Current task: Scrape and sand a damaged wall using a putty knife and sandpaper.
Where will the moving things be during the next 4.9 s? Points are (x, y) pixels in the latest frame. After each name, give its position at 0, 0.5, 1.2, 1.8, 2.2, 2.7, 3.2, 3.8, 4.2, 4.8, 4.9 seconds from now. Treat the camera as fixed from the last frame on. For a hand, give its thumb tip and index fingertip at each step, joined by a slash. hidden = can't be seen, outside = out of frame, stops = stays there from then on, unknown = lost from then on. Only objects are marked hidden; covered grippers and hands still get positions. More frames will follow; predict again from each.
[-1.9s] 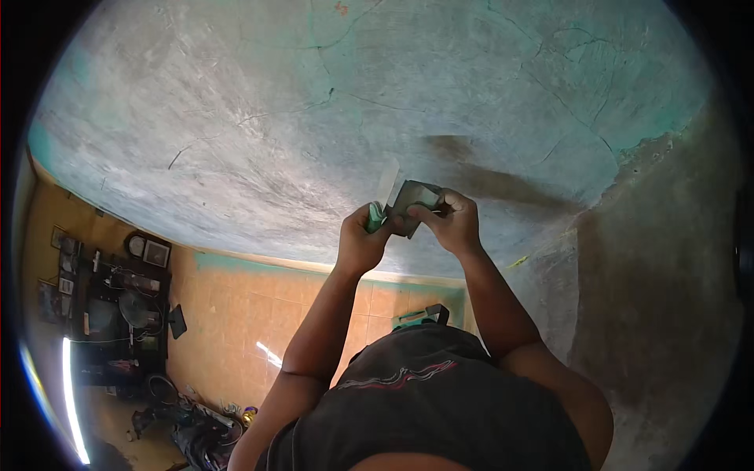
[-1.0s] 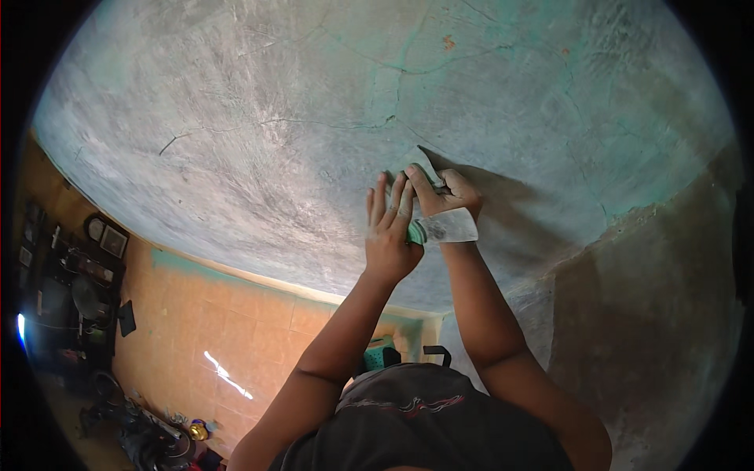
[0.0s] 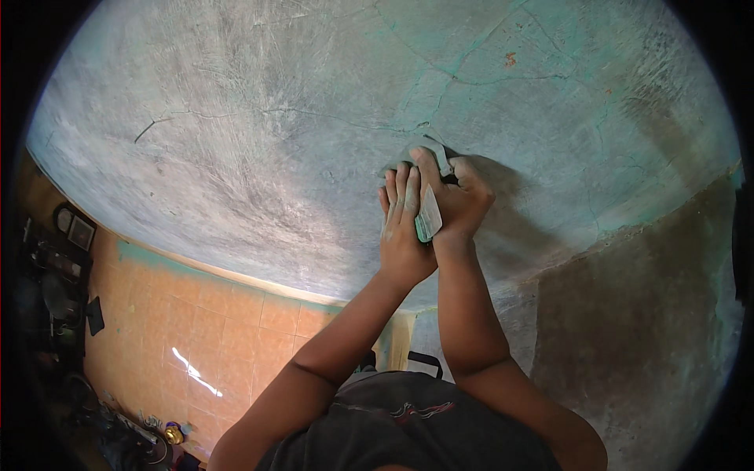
putty knife with green handle: (428, 219) (440, 230) (433, 225) (409, 201) (434, 209) (446, 236) (447, 210) (527, 137) (539, 101) (531, 84) (534, 93)
folded grey sandpaper: (429, 162) (438, 178) (428, 164) (403, 132) (427, 153) (453, 199) (475, 220) (559, 158) (560, 131) (551, 110) (554, 116)
left hand: (448, 225)/(411, 174) (456, 240)/(418, 186) (446, 225)/(406, 173) (459, 208)/(397, 152) (435, 222)/(407, 167) (412, 254)/(432, 216) (449, 234)/(449, 215) (553, 180)/(539, 171) (560, 126)/(539, 134) (548, 113)/(524, 118) (549, 120)/(525, 123)
right hand: (423, 152)/(435, 174) (428, 168)/(443, 190) (413, 153)/(434, 182) (393, 126)/(416, 157) (406, 148)/(431, 177) (443, 216)/(441, 220) (515, 232)/(513, 214) (568, 179)/(574, 167) (566, 150)/(580, 124) (554, 140)/(572, 106) (553, 144)/(571, 112)

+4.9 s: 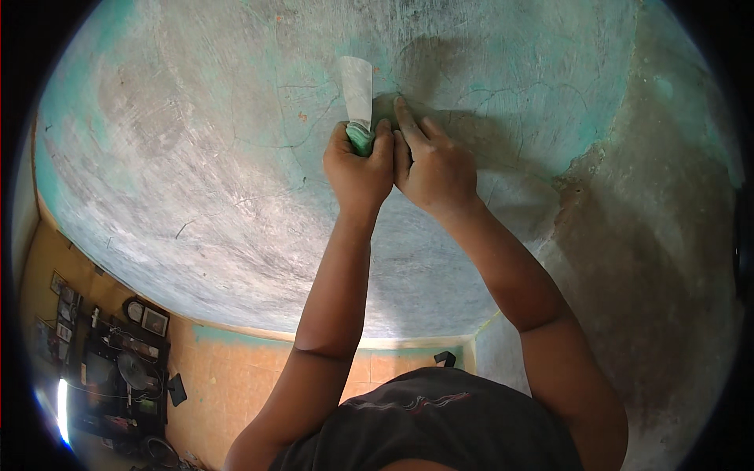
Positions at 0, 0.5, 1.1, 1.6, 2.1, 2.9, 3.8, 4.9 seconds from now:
putty knife with green handle: (359, 114) (364, 108) (335, 165) (320, 174) (352, 171) (282, 163) (261, 126) (249, 125)
folded grey sandpaper: (386, 118) (392, 116) (372, 168) (352, 170) (373, 177) (309, 139) (293, 120) (294, 120)
left hand: (384, 124)/(371, 138) (386, 118)/(371, 131) (365, 166)/(361, 173) (345, 184)/(342, 183) (371, 175)/(346, 151) (317, 158)/(303, 148) (288, 135)/(274, 136) (283, 133)/(272, 142)
right hand: (394, 140)/(400, 103) (390, 134)/(400, 101) (391, 183)/(395, 140) (349, 213)/(350, 173) (351, 184)/(348, 174) (330, 168)/(294, 132) (302, 121)/(302, 112) (303, 123)/(307, 96)

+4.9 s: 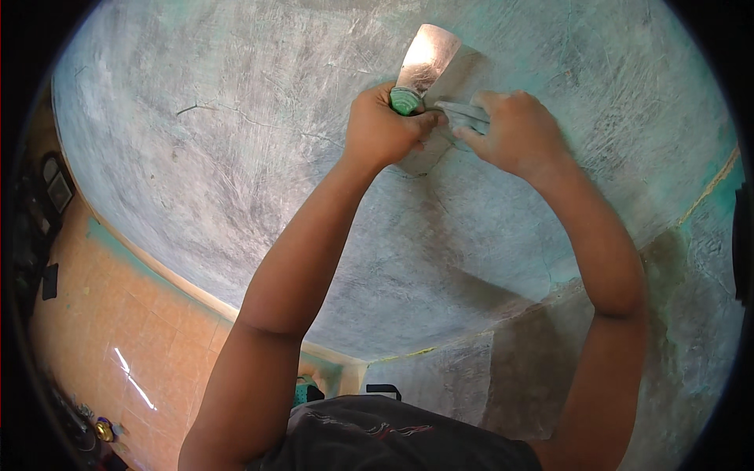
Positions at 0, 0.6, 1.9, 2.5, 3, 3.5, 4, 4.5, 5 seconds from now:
putty knife with green handle: (416, 79) (412, 85) (398, 138) (414, 147) (419, 155) (423, 164) (433, 171) (442, 176) (474, 190)
folded grey sandpaper: (462, 120) (466, 132) (484, 116) (489, 117) (501, 118) (537, 90) (574, 127) (571, 174) (556, 227)
left hand: (445, 120)/(421, 116) (432, 126)/(416, 119) (412, 162)/(400, 161) (430, 171)/(414, 171) (433, 181)/(416, 177) (437, 190)/(422, 185) (450, 197)/(433, 197) (462, 200)/(446, 202) (485, 212)/(471, 212)
right hand: (466, 130)/(485, 113) (460, 140)/(483, 126) (472, 121)/(497, 111) (484, 118)/(514, 109) (488, 115)/(521, 112) (517, 86)/(551, 98) (563, 125)/(572, 147) (576, 173)/(571, 173) (556, 226)/(550, 233)

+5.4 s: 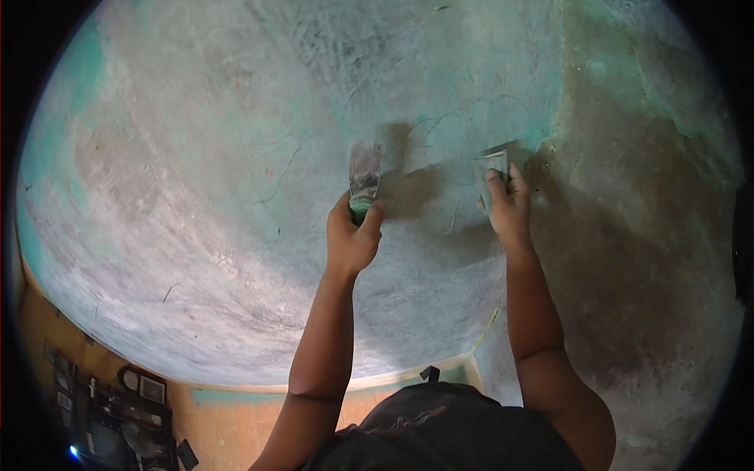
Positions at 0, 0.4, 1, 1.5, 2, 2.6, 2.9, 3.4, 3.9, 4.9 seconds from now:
putty knife with green handle: (364, 188) (383, 182) (384, 181) (385, 179) (392, 175) (391, 171) (392, 175) (392, 174) (413, 207) (438, 216)
folded grey sandpaper: (491, 174) (451, 141) (447, 141) (450, 133) (452, 115) (440, 124) (443, 128) (476, 161) (468, 218) (463, 240)
left hand: (382, 200)/(377, 205) (391, 192)/(393, 199) (393, 193)/(394, 200) (395, 192)/(397, 197) (400, 190)/(401, 194) (400, 187)/(401, 194) (400, 190)/(400, 197) (400, 190)/(401, 195) (439, 217)/(428, 217) (454, 236)/(445, 238)
right hand: (486, 167)/(485, 169) (435, 141)/(455, 153) (431, 139)/(453, 151) (430, 134)/(454, 146) (431, 118)/(455, 131) (421, 125)/(446, 137) (422, 127)/(448, 141) (459, 151)/(466, 163) (473, 212)/(468, 221) (466, 252)/(460, 246)

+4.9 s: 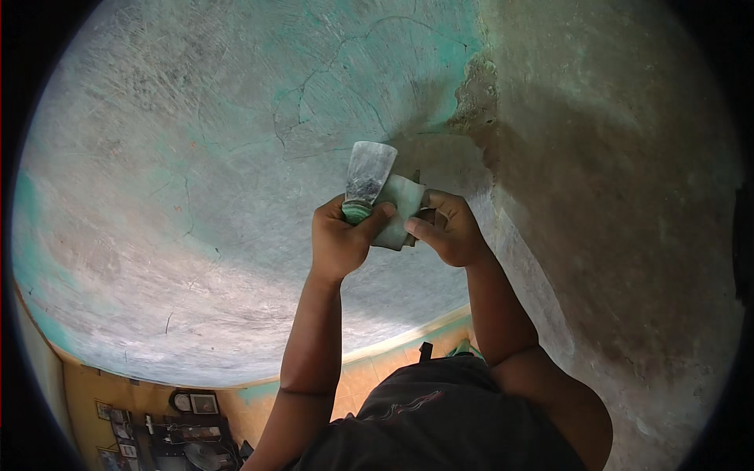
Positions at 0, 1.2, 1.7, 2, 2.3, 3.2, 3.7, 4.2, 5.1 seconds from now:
putty knife with green handle: (364, 190) (366, 196) (375, 186) (375, 186) (378, 184) (343, 176) (348, 185) (352, 192) hidden
folded grey sandpaper: (401, 210) (397, 217) (403, 203) (407, 207) (406, 202) (467, 95) (401, 65) (411, 99) (430, 102)
left hand: (387, 208)/(380, 211) (384, 215)/(378, 216) (392, 204)/(381, 208) (393, 205)/(383, 207) (394, 200)/(384, 204) (368, 180)/(359, 197) (372, 189)/(366, 199) (375, 195)/(367, 207) unknown
right hand: (406, 223)/(401, 216) (397, 232)/(405, 223) (404, 212)/(419, 210) (407, 211)/(411, 211) (405, 203)/(410, 208) (459, 98)/(471, 98) (367, 122)/(384, 61) (383, 134)/(399, 75) (386, 148)/(401, 84)

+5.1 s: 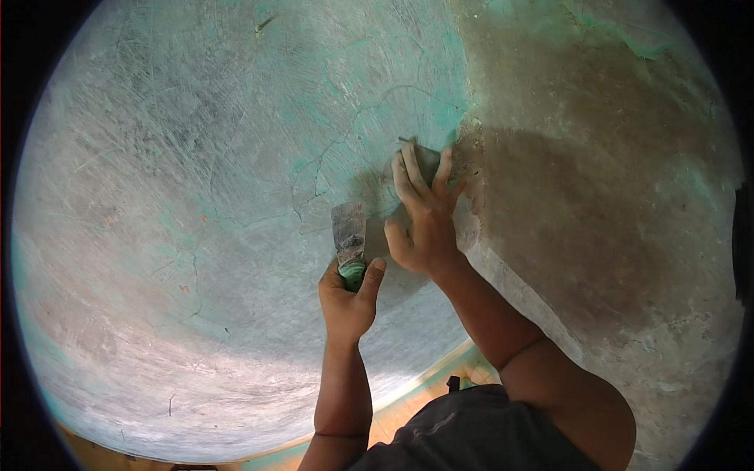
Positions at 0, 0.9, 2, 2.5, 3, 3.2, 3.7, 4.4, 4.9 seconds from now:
putty knife with green handle: hidden (333, 262) (323, 266) (322, 268) (336, 265) (343, 258) (327, 250) (305, 238) (289, 218)
folded grey sandpaper: (422, 167) (394, 168) (378, 130) (370, 133) (369, 130) (363, 136) (371, 131) (363, 137) (380, 99)
right hand: (385, 215)/(394, 153) (373, 223)/(370, 155) (367, 176)/(350, 131) (367, 158)/(357, 133) (373, 163)/(356, 121) (368, 163)/(352, 125) (374, 158)/(355, 127) (379, 155)/(363, 130) (380, 107)/(384, 75)

